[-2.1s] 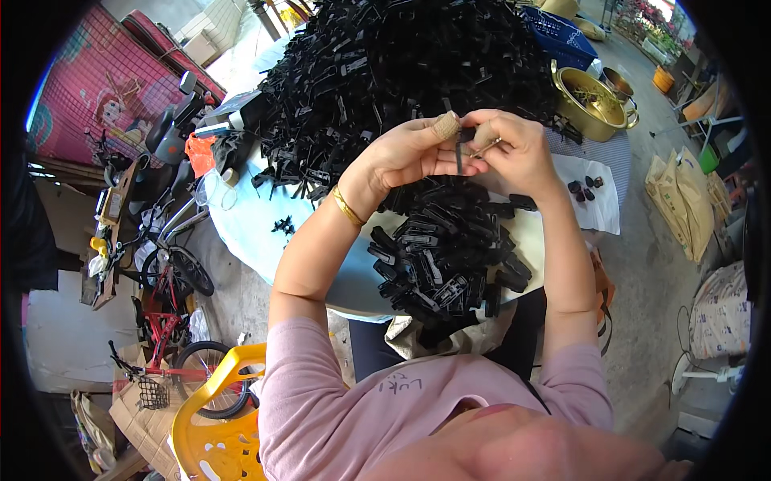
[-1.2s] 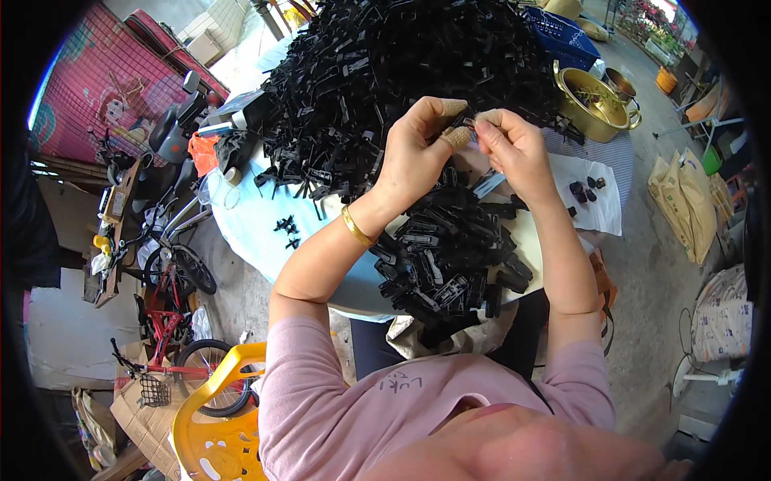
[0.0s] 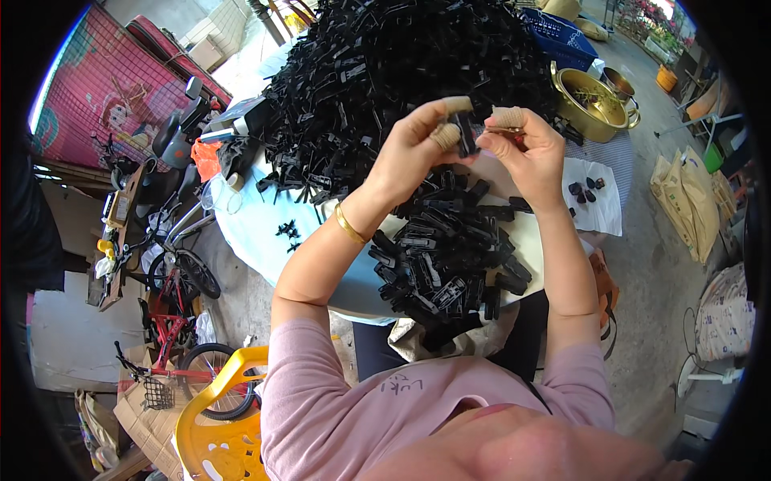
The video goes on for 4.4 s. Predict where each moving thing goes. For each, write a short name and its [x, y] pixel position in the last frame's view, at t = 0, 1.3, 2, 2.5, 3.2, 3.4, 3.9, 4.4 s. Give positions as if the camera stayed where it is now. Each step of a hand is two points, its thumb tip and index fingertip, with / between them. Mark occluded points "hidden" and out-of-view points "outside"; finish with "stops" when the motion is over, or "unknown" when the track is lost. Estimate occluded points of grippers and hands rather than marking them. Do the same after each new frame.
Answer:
small trimming knife with light blue handle: [504, 131] [484, 138] [486, 170] [491, 178] [482, 152] [485, 166] [486, 170] [490, 131]
black plastic clip: [465, 133] [449, 167] hidden hidden hidden hidden hidden hidden
black plastic clip: hidden hidden [448, 142] [458, 132] [455, 122] [453, 122] [460, 127] [444, 118]
left hand: [452, 122]/[461, 101] [452, 176]/[459, 129] [457, 164]/[462, 86] [468, 162]/[467, 97] [461, 136]/[452, 109] [459, 136]/[454, 109] [454, 137]/[458, 116] [433, 105]/[450, 88]
right hand: [481, 139]/[488, 126] [463, 140]/[469, 135] [456, 132]/[457, 148] [483, 138]/[473, 147] [475, 130]/[468, 128] [476, 130]/[469, 128] [474, 132]/[470, 137] [478, 136]/[483, 120]

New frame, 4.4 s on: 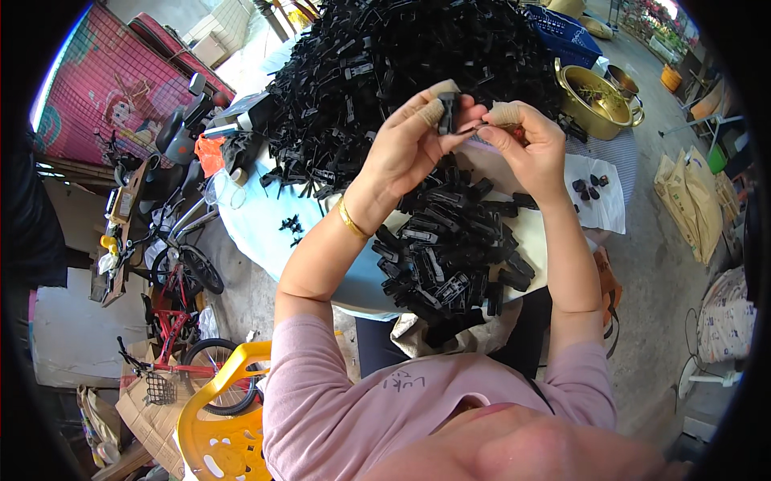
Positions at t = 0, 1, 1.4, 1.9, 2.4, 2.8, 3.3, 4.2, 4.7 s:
small trimming knife with light blue handle: [494, 126] [488, 171] [465, 132] [458, 142] [446, 173] [470, 148] [456, 163] [453, 169] [446, 145]
black plastic clip: [448, 113] [458, 128] hidden hidden hidden hidden hidden hidden hidden
black plastic clip: hidden hidden hidden hidden hidden [411, 109] [406, 125] [424, 146] [409, 130]
left hand: [437, 100]/[454, 84] [464, 132]/[464, 114] [427, 139]/[438, 103] [397, 146]/[402, 131] [416, 148]/[418, 129] [402, 122]/[408, 112] [379, 134]/[395, 103] [431, 160]/[423, 138] [413, 143]/[408, 121]
right hand: [482, 132]/[487, 115] [473, 129]/[462, 133] [453, 145]/[460, 132] [448, 155]/[448, 150] [436, 192]/[432, 185] [454, 132]/[451, 121] [445, 156]/[440, 148] [439, 151]/[435, 153] [436, 150]/[435, 143]

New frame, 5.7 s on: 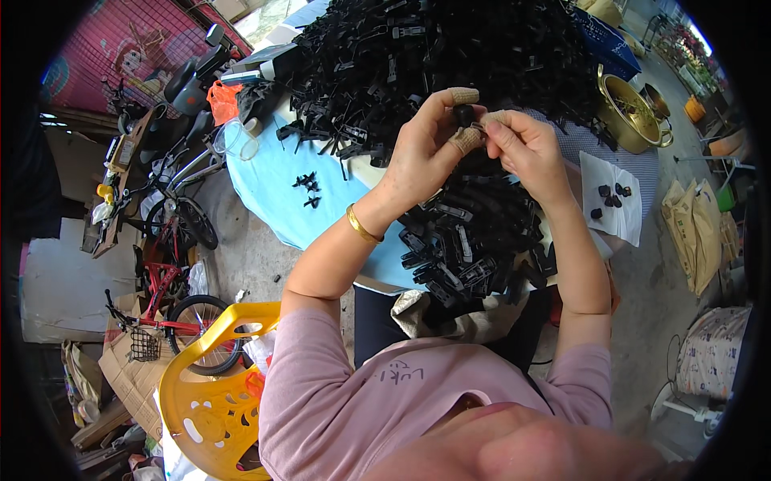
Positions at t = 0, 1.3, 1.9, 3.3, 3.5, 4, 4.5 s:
small trimming knife with light blue handle: [496, 147] [507, 105] [482, 108] [502, 153] [502, 156] [494, 147] [484, 142]
black plastic clip: hidden [478, 96] [457, 107] hidden hidden [465, 122] [457, 120]
left hand: [477, 133]/[472, 99] [455, 124]/[449, 91] [465, 132]/[452, 75] [421, 84]/[441, 66] [433, 94]/[456, 81] [477, 140]/[469, 96] [467, 132]/[461, 108]
right hand: [490, 125]/[478, 127] [489, 75]/[491, 76] [465, 116]/[470, 118] [476, 111]/[476, 100] [478, 115]/[477, 103] [478, 119]/[473, 116] [472, 123]/[467, 133]

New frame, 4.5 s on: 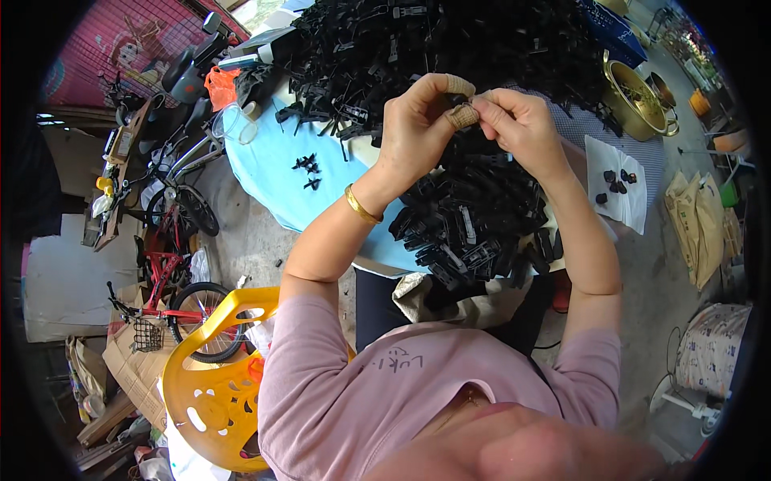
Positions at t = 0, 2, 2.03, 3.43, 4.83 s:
small trimming knife with light blue handle: [489, 124] [498, 112] [498, 111] [486, 99] [505, 98]
left hand: [471, 113]/[465, 88] [466, 109]/[460, 84] [466, 109]/[461, 84] [467, 109]/[458, 72] [482, 119]/[463, 75]
right hand: [477, 104]/[472, 114] [491, 114]/[492, 105] [492, 113]/[492, 106] [471, 106]/[467, 102] [484, 108]/[485, 90]

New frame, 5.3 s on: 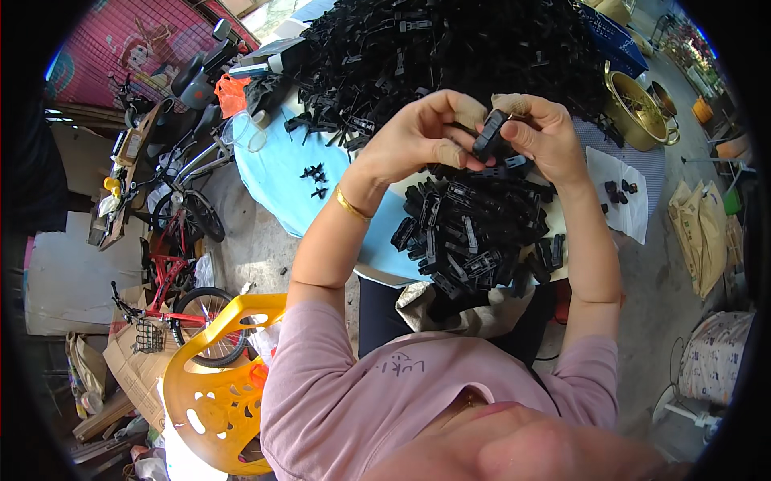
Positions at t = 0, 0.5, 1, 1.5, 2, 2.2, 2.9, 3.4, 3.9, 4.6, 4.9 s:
small trimming knife with light blue handle: [516, 138] [502, 139] [491, 138] [520, 130] [505, 120] [510, 117] [504, 117] [516, 133] [499, 130] [488, 126] [491, 132]
black plastic clip: [488, 136] [471, 109] [470, 118] hidden hidden hidden hidden hidden hidden hidden hidden
left hand: [467, 162]/[483, 114] [472, 125]/[463, 112] [470, 131]/[467, 111] [469, 192]/[489, 159] [445, 137]/[451, 111] [445, 128]/[453, 97] [429, 103]/[434, 79] [456, 108]/[465, 93] [480, 127]/[463, 83] [470, 122]/[465, 94] [469, 121]/[464, 99]
right hand: [504, 126]/[491, 108] [498, 117]/[491, 115] [486, 125]/[480, 131] [525, 101]/[505, 105] [481, 118]/[482, 112] [488, 112]/[488, 106] [481, 113]/[480, 107] [501, 113]/[494, 94] [490, 116]/[485, 110] [490, 115]/[478, 115] [487, 118]/[477, 119]

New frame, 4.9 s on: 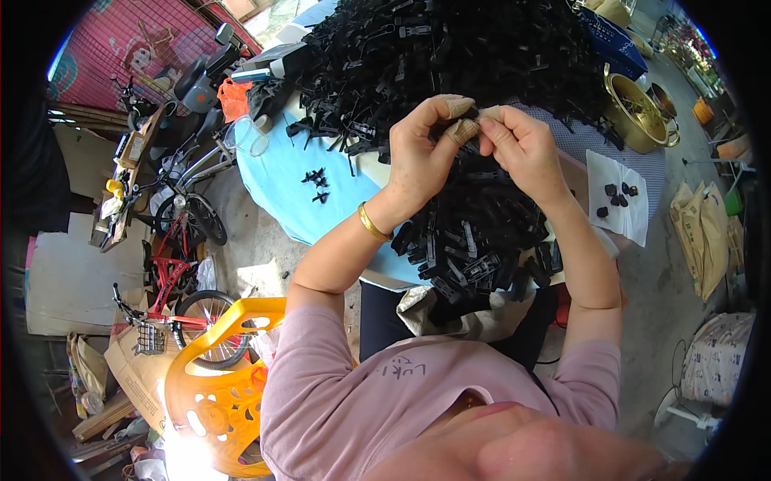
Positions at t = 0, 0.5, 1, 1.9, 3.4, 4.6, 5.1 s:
small trimming knife with light blue handle: [489, 137] [499, 120] [506, 149] [509, 162] [491, 117] [496, 142] [491, 146]
black plastic clip: [467, 114] [450, 107] [475, 124] hidden hidden hidden hidden
black plastic clip: hidden hidden hidden hidden [437, 103] [469, 121] [467, 121]
left hand: [467, 126]/[463, 104] [439, 94]/[452, 78] [484, 142]/[480, 100] [484, 146]/[483, 122] [445, 104]/[439, 86] [476, 148]/[474, 99] [475, 138]/[468, 104]
right hand: [485, 123]/[476, 124] [490, 125]/[492, 109] [491, 122]/[488, 121] [494, 132]/[485, 137] [476, 130]/[474, 103] [499, 124]/[484, 120] [490, 132]/[476, 131]

